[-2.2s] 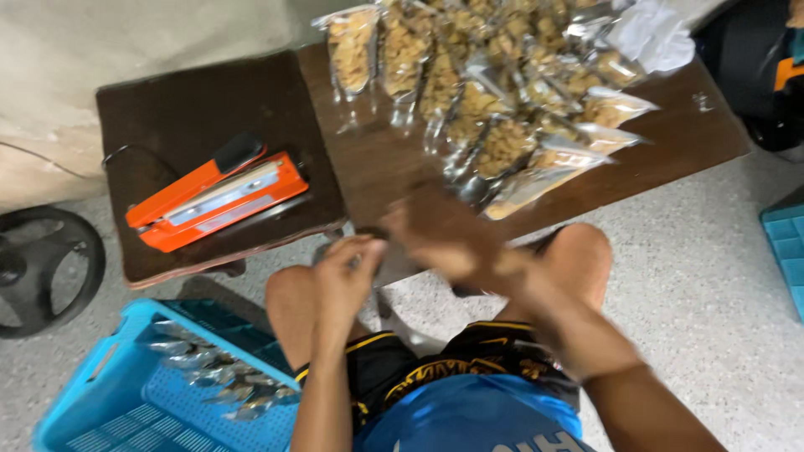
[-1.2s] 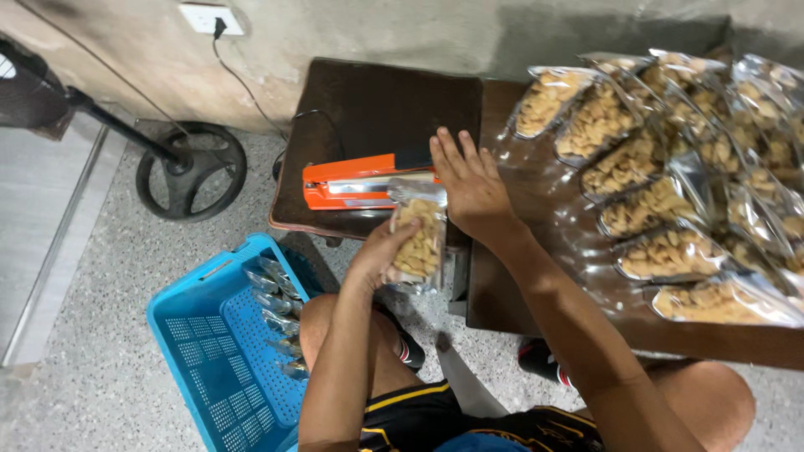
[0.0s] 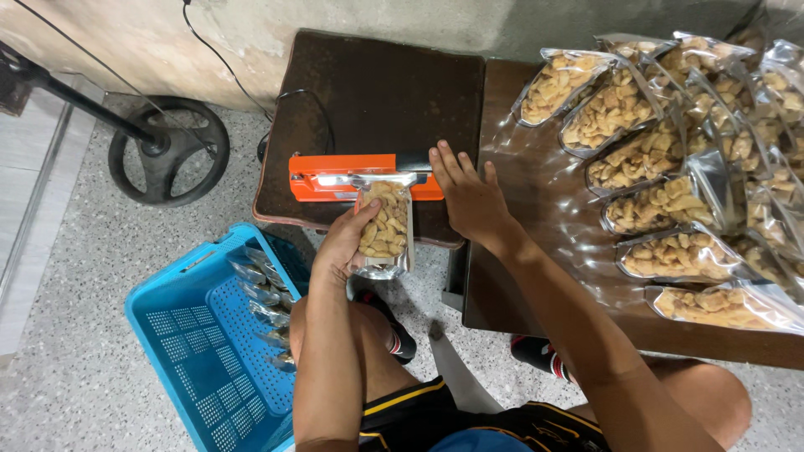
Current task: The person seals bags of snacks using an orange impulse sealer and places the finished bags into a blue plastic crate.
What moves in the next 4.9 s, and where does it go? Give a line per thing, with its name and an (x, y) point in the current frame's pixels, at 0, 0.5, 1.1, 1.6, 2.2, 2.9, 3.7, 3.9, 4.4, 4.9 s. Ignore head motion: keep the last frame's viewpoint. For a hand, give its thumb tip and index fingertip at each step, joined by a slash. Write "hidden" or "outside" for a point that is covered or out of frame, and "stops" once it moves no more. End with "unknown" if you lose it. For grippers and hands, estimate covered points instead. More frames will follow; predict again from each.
clear foil snack bag: (383, 225) (383, 245) (298, 368) (302, 373) (304, 376) hidden hidden hidden hidden hidden
clear foil snack bag: (678, 257) (678, 257) (678, 257) (678, 257) (678, 257) (678, 257) (583, 248) (484, 240) (391, 221) (385, 222)
left hand: (375, 201)/(390, 206) (376, 223)/(390, 218) (283, 375)/(248, 304) (252, 377)/(227, 362) (291, 344)/(294, 346) (298, 286)/(297, 283) (552, 281)/(547, 217) (504, 266)/(499, 219) (383, 206)/(397, 204) (377, 207)/(390, 202)
right hand: (460, 193)/(435, 150) (455, 189)/(431, 136) (319, 320)/(299, 315) (273, 391)/(239, 369) (319, 374)/(297, 359) (342, 316)/(322, 290) (669, 249)/(656, 246) (542, 203)/(534, 193) (447, 164)/(430, 130) (456, 178)/(433, 140)

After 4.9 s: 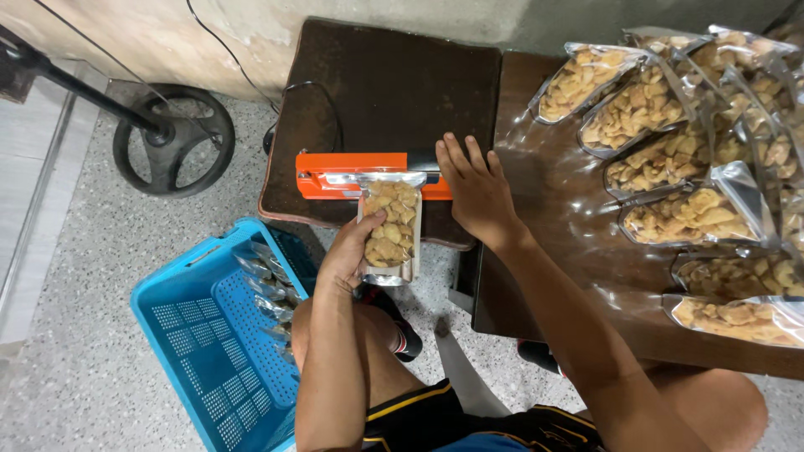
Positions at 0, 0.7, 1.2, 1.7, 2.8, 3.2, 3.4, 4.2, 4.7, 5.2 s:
clear foil snack bag: (389, 226) (391, 224) (403, 234) (398, 291) (205, 272) (219, 274) (231, 265) hidden hidden hidden
clear foil snack bag: (688, 215) (688, 215) (688, 215) (688, 215) (688, 215) (688, 215) (688, 215) (688, 215) (688, 215) (509, 249)
left hand: (382, 213)/(395, 207) (385, 211)/(398, 208) (396, 242)/(407, 235) (369, 321)/(330, 263) (199, 276)/(190, 281) (214, 281)/(215, 288) (193, 294)/(200, 295) (582, 250)/(580, 241) (555, 229)/(552, 228) (526, 288)/(530, 235)
right hand: (465, 184)/(442, 143) (466, 183)/(442, 141) (463, 188)/(476, 124) (406, 267)/(395, 252) (232, 307)/(229, 296) (232, 335)/(229, 307) (213, 336)/(198, 307) (721, 211)/(735, 187) (773, 225)/(773, 213) (577, 222)/(576, 209)

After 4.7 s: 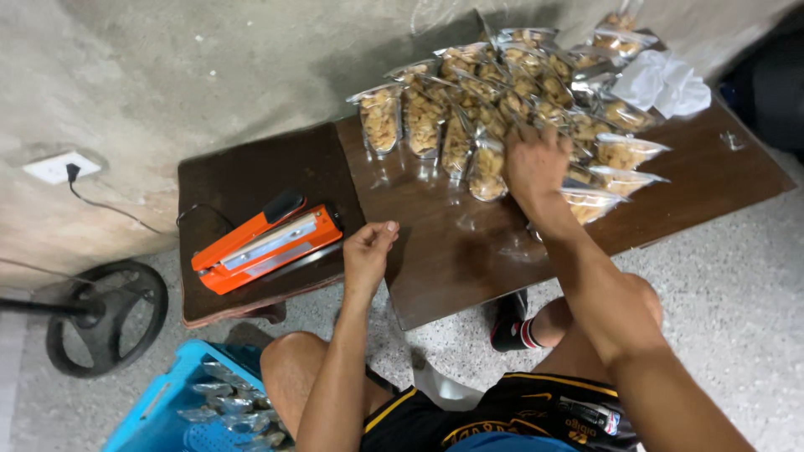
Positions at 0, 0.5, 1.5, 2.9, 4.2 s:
clear foil snack bag: (487, 167) (394, 261) (309, 290) (323, 286) (308, 349)
left hand: (392, 225)/(396, 226) (389, 276)/(378, 238) (279, 270)/(286, 261) (303, 288)/(299, 273) (260, 395)/(244, 356)
right hand: (516, 149)/(513, 142) (376, 210)/(378, 203) (318, 224)/(290, 207) (325, 224)/(289, 191) (278, 315)/(262, 315)

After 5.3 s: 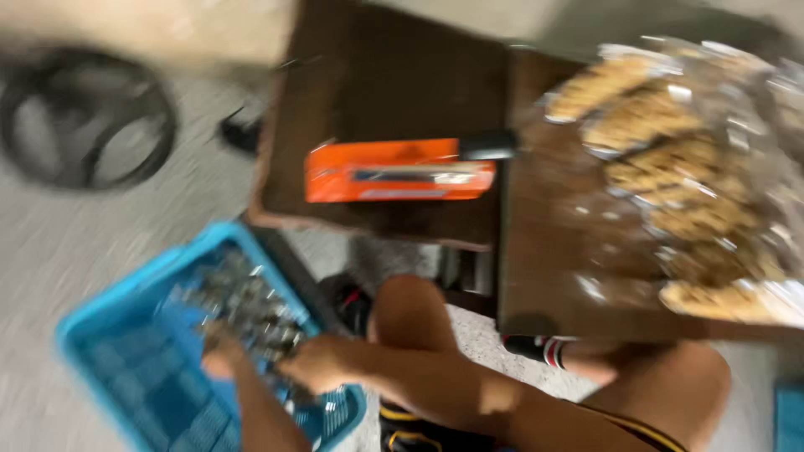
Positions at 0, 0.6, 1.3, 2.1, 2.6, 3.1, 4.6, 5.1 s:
orange impulse sealer: (402, 171) (402, 171) (402, 171) (409, 183) (406, 180) (410, 180) (425, 174) (425, 174)
clear foil snack bag: (603, 83) (603, 83) (507, 252) (414, 236) (413, 236) (413, 230) (358, 349) (220, 364)
left hand: (211, 315)/(220, 331) (363, 273)/(384, 268) (567, 290)/(543, 238) (434, 222)/(438, 228) (431, 219)/(435, 228) (436, 218)/(440, 224) (332, 420)/(313, 376) (199, 374)/(207, 388)
right hand: (303, 388)/(287, 373) (663, 102)/(689, 53) (597, 216)/(591, 198) (525, 209)/(518, 161) (521, 211)/(509, 161) (525, 214)/(514, 160) (340, 405)/(326, 396) (254, 408)/(228, 388)

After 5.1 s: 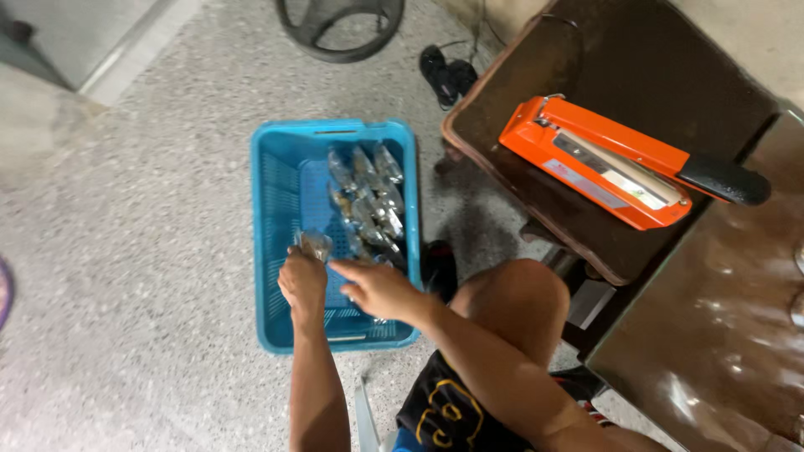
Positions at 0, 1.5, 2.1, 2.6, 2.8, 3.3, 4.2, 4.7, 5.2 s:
orange impulse sealer: (603, 163) (603, 163) (603, 163) (582, 169) (579, 168) (573, 167) (586, 164) (603, 170) (603, 170)
clear foil snack bag: hidden outside (701, 344) (590, 236) (584, 236) (575, 233) (578, 234) (563, 297) (359, 276)
left hand: (304, 242)/(301, 257) outside/(781, 362) (710, 360)/(713, 331) (618, 220)/(613, 215) (619, 219)/(611, 212) (610, 218)/(599, 206) (610, 224)/(598, 213) (582, 339)/(572, 255) (348, 271)/(337, 252)
right hand: (342, 289)/(330, 262) outside outside (716, 221)/(759, 176) (710, 225)/(739, 179) (692, 245)/(713, 185) (689, 239)/(722, 172) (656, 276)/(640, 252) (374, 280)/(342, 254)

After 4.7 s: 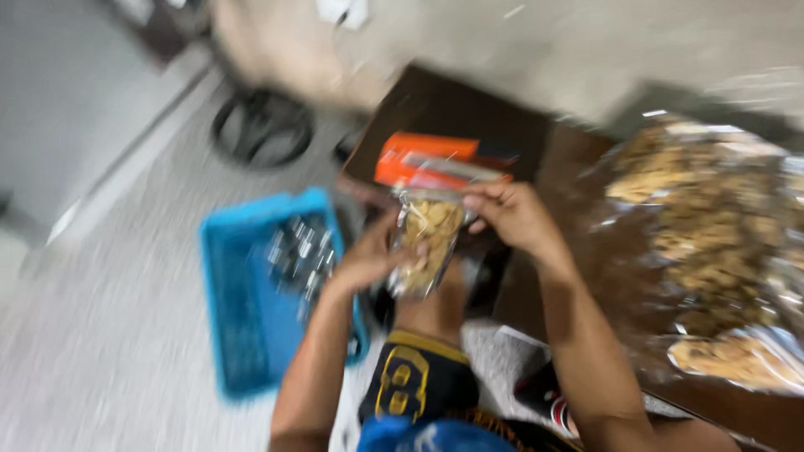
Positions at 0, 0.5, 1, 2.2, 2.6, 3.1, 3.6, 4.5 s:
clear foil snack bag: (426, 239) (288, 280) (281, 297) hidden hidden hidden hidden hidden
clear foil snack bag: (653, 176) (653, 176) (653, 176) (653, 176) (645, 170) (542, 220) (453, 222) (437, 214)
left hand: (427, 248)/(413, 203) (276, 272)/(267, 263) (291, 291)/(266, 295) (543, 182)/(552, 175) (590, 186)/(591, 182) (564, 215)/(556, 171) (465, 189)/(464, 195) (452, 175)/(451, 187)
right hand: (466, 200)/(456, 192) (296, 270)/(265, 253) (308, 311)/(275, 295) (556, 184)/(549, 169) (689, 142)/(698, 136) (607, 174)/(602, 162) (509, 172)/(514, 134) (513, 191)/(509, 152)

